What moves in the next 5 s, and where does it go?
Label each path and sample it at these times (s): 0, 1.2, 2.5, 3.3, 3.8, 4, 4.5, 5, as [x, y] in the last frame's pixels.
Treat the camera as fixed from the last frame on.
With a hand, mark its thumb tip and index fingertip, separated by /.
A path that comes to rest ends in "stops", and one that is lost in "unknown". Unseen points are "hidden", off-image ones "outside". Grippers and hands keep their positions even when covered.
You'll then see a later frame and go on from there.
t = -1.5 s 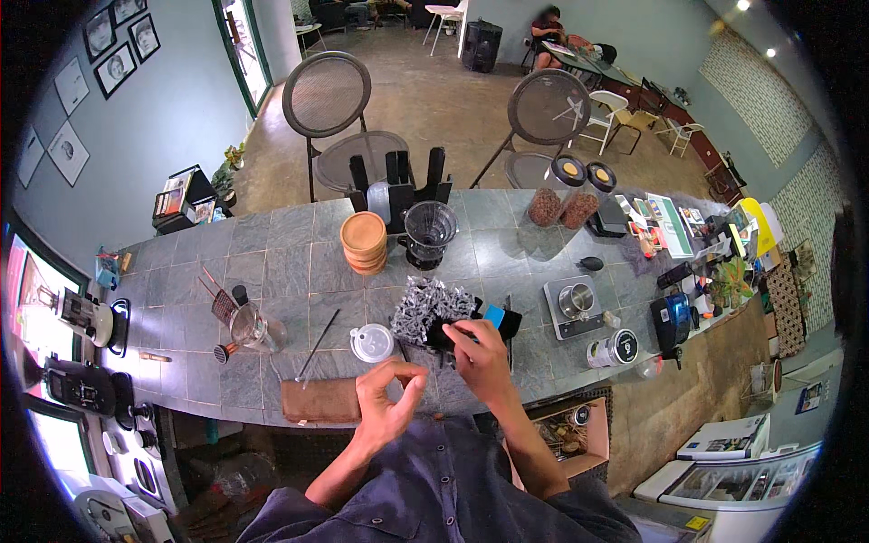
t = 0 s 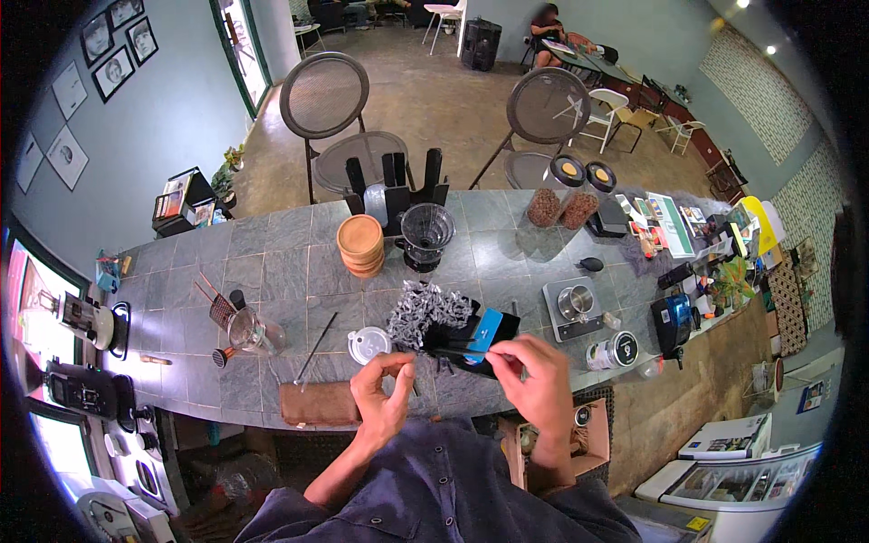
wrapped black straw: [462, 352] [551, 315] [440, 339] hidden hidden hidden hidden hidden
left hand: [408, 365]/[408, 357] [436, 370]/[430, 358] [411, 360]/[407, 344] [432, 369]/[376, 321] [439, 337]/[367, 309] [446, 343]/[370, 316] [481, 447]/[450, 414] [486, 492]/[480, 460]
right hand: [489, 357]/[495, 349] [545, 330]/[545, 327] [453, 336]/[463, 324] [416, 382]/[460, 339] [425, 396]/[463, 360] [480, 416]/[500, 392] [536, 455]/[529, 460] [531, 444]/[538, 466]

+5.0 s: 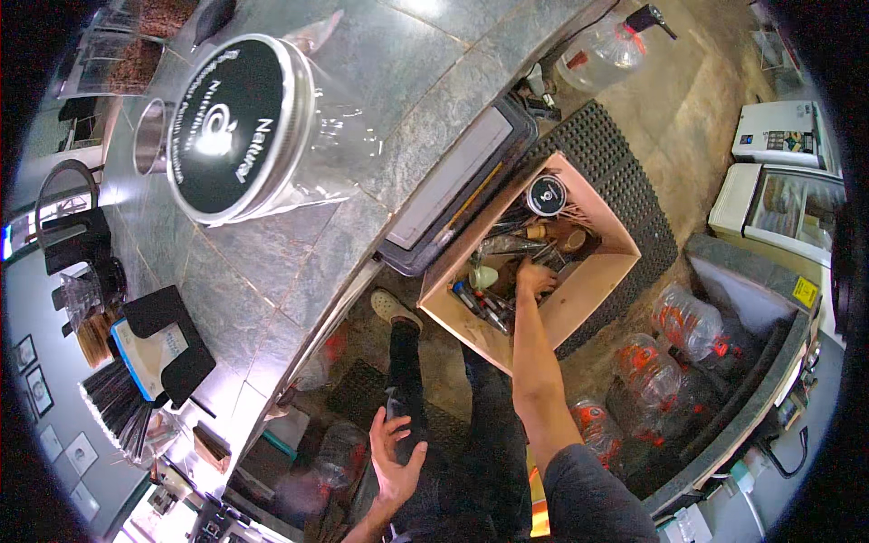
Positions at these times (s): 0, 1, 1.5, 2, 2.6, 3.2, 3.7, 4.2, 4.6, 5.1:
bundle of wrapped black straws: [532, 265] [539, 278] [531, 284] [542, 283] [563, 287] [465, 441] [208, 469] [148, 485] [141, 467] [129, 442]
left hand: [420, 444]/[380, 408] [441, 431]/[416, 399] [441, 429]/[421, 400] [450, 429]/[432, 401] [449, 426]/[436, 400] [373, 424]/[404, 427] [195, 492]/[210, 485] [144, 484]/[161, 483] [140, 465]/[151, 463] [124, 443]/[136, 444]
right hand: [523, 255]/[554, 276] [544, 257]/[540, 260] [537, 269]/[535, 266] [543, 262]/[539, 267] [585, 264]/[570, 278] [386, 467]/[400, 475] [251, 497]/[246, 461] [132, 487]/[123, 471] [121, 465]/[116, 454] unknown

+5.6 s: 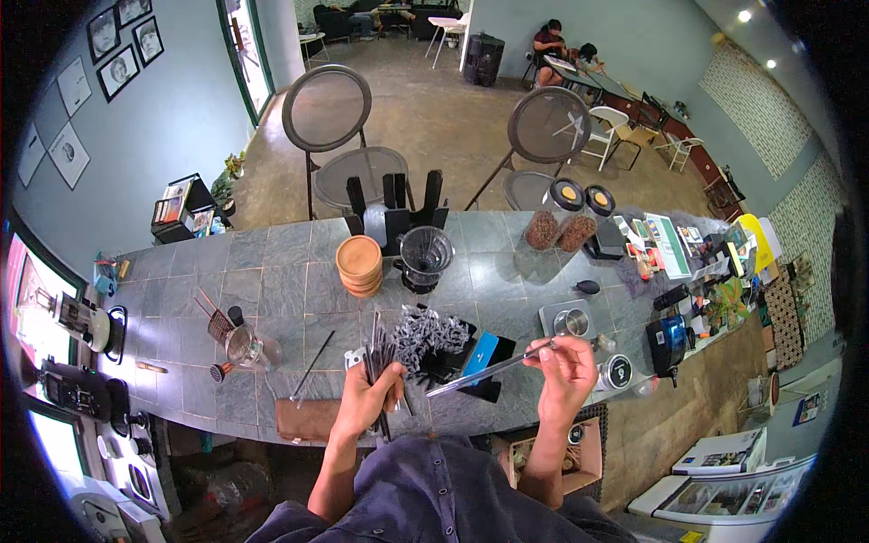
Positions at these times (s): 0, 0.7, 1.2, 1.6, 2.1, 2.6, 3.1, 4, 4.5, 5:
bundle of wrapped black straws: [377, 376] [377, 375] [397, 380] [415, 389] [378, 374] [386, 378] [408, 385] [380, 375] [386, 375] [411, 384]
wrapped black straw: [489, 371] [448, 365] [453, 365] hidden hidden hidden hidden hidden hidden hidden
wrapped black straw: hidden hidden hidden [452, 380] [474, 366] [442, 365] hidden hidden hidden hidden
wrapped black straw: hidden hidden hidden hidden hidden hidden hidden [471, 368] [440, 363] hidden
left hand: [397, 362]/[402, 376] [397, 362]/[402, 374] [414, 373]/[423, 385] [437, 389]/[444, 397] [399, 367]/[406, 379] [406, 372]/[414, 386] [429, 388]/[430, 404] [401, 374]/[411, 379] [405, 373]/[415, 379] [428, 390]/[437, 400]
right hand: [544, 351]/[556, 338] [476, 366]/[482, 360] [464, 376]/[467, 358] [475, 367]/[493, 337] [513, 364]/[523, 359] [457, 369]/[458, 358] [439, 376]/[456, 336] [532, 360]/[548, 354] [450, 365]/[456, 358] [439, 371]/[451, 337]

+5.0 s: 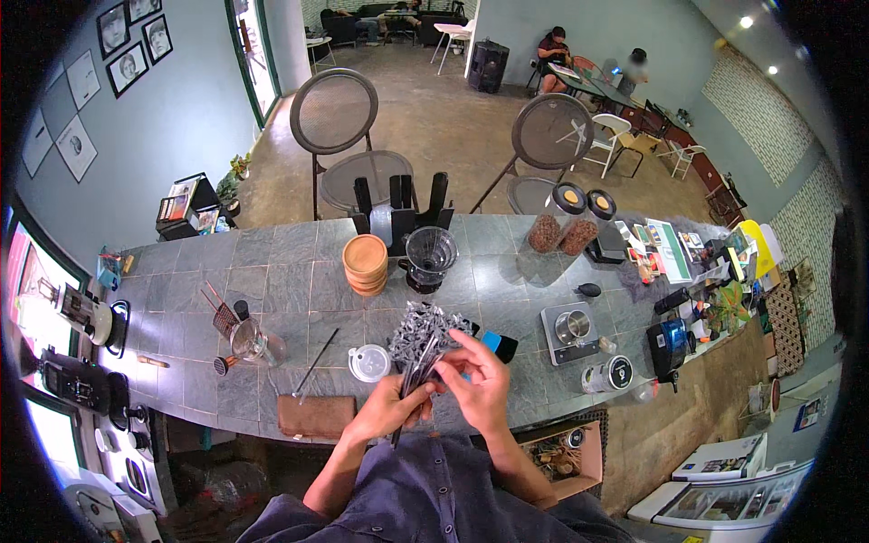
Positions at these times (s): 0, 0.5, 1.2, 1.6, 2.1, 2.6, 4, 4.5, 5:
bundle of wrapped black straws: [414, 379] [352, 366] [427, 374] [437, 382] [436, 391] [377, 367] [398, 371] [368, 367] [373, 368]
wrapped black straw: hidden [427, 371] [445, 377] [455, 380] [488, 373] [476, 355] hidden hidden hidden
wrapped black straw: hidden hidden hidden hidden hidden hidden [468, 352] [426, 374] [467, 369]
left hand: [431, 385]/[439, 395] [384, 356]/[389, 355] [449, 396]/[446, 385] [451, 402]/[444, 398] [451, 411]/[446, 404] [406, 370]/[407, 375] [421, 378]/[430, 383] [404, 358]/[408, 358] [410, 364]/[415, 364]
right hand: [442, 366]/[455, 333] [477, 392]/[481, 358] [445, 390]/[446, 364] [477, 364]/[482, 345] [517, 349]/[527, 334] [511, 348]/[522, 345] [497, 338]/[512, 310] [454, 393]/[457, 363] [501, 354]/[507, 344]

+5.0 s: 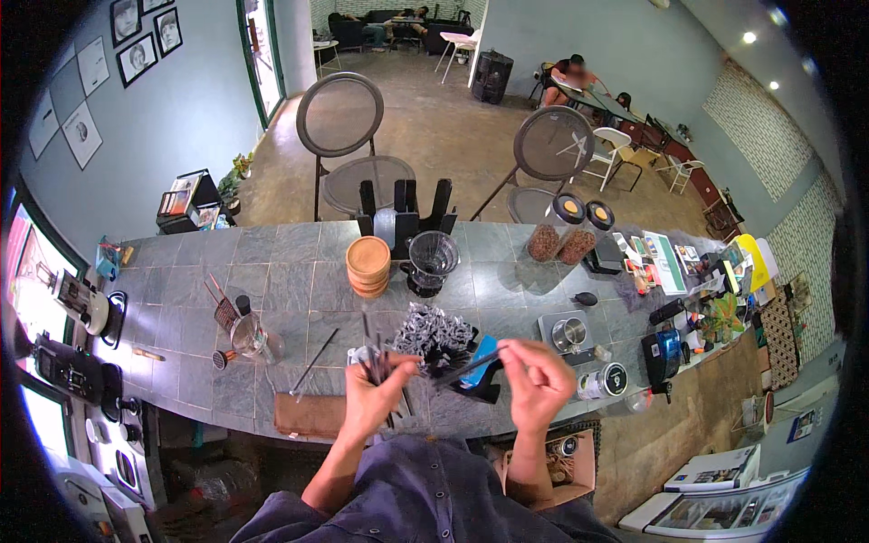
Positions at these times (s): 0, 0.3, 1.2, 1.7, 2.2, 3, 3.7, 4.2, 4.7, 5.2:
bundle of wrapped black straws: [375, 367] [371, 366] [415, 380] [396, 373] [377, 363] [373, 362] [412, 374] [419, 385] [414, 383] [378, 364]
wrapped black straw: hidden hidden hidden [471, 356] [427, 377] [466, 361] hidden hidden hidden hidden
wrapped black straw: hidden hidden hidden hidden hidden hidden hidden [438, 372] [455, 365] [458, 360]
left hand: [411, 363]/[416, 363] [397, 357]/[407, 361] [438, 384]/[431, 405] [420, 378]/[430, 385] [398, 350]/[409, 351] [395, 354]/[409, 360] [429, 375]/[442, 387] [437, 394]/[447, 404] [433, 392]/[444, 403] [399, 360]/[412, 373]
right hand: [501, 355]/[508, 345] [476, 355]/[481, 347] [435, 366]/[442, 335] [530, 335]/[540, 317] [440, 403]/[445, 373] [500, 358]/[507, 351] [453, 367]/[461, 342] [453, 360]/[459, 330] [485, 348]/[498, 320] [486, 356]/[495, 351]

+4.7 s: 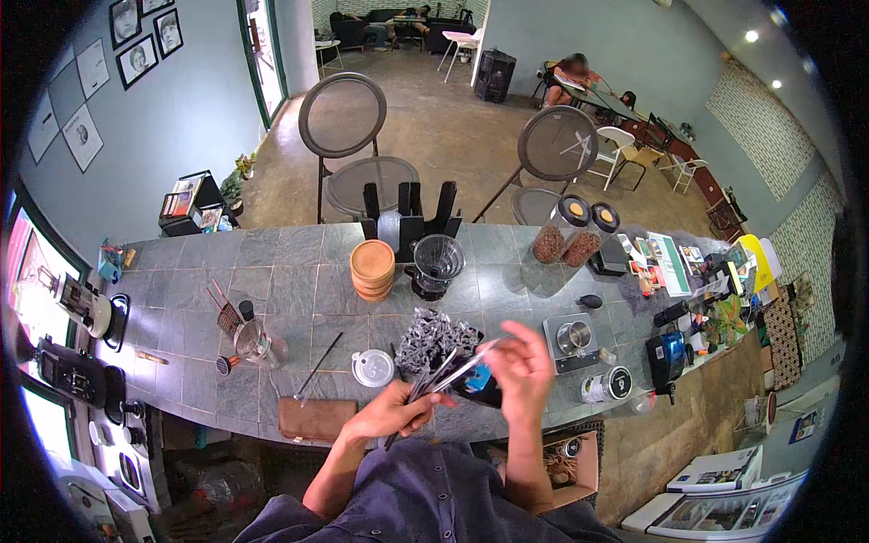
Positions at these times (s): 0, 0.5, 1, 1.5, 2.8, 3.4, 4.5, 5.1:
bundle of wrapped black straws: [420, 388] [383, 369] [413, 386] [382, 375] [387, 375] [424, 395] [405, 384] [393, 383]
wrapped black straw: hidden hidden hidden hidden hidden [435, 387] [434, 391] [499, 355]
left hand: [439, 397]/[449, 407] [404, 365]/[417, 378] [435, 388]/[444, 402] [410, 365]/[419, 370] [415, 365]/[425, 371] [447, 395]/[446, 408] [438, 379]/[442, 382] [426, 386]/[426, 386]
right hand: [491, 354]/[505, 325] [492, 362]/[501, 357] [460, 374]/[467, 351] [500, 361]/[510, 338] [456, 372]/[460, 363] [448, 373]/[447, 358] [455, 372]/[464, 342] [546, 348]/[558, 337]

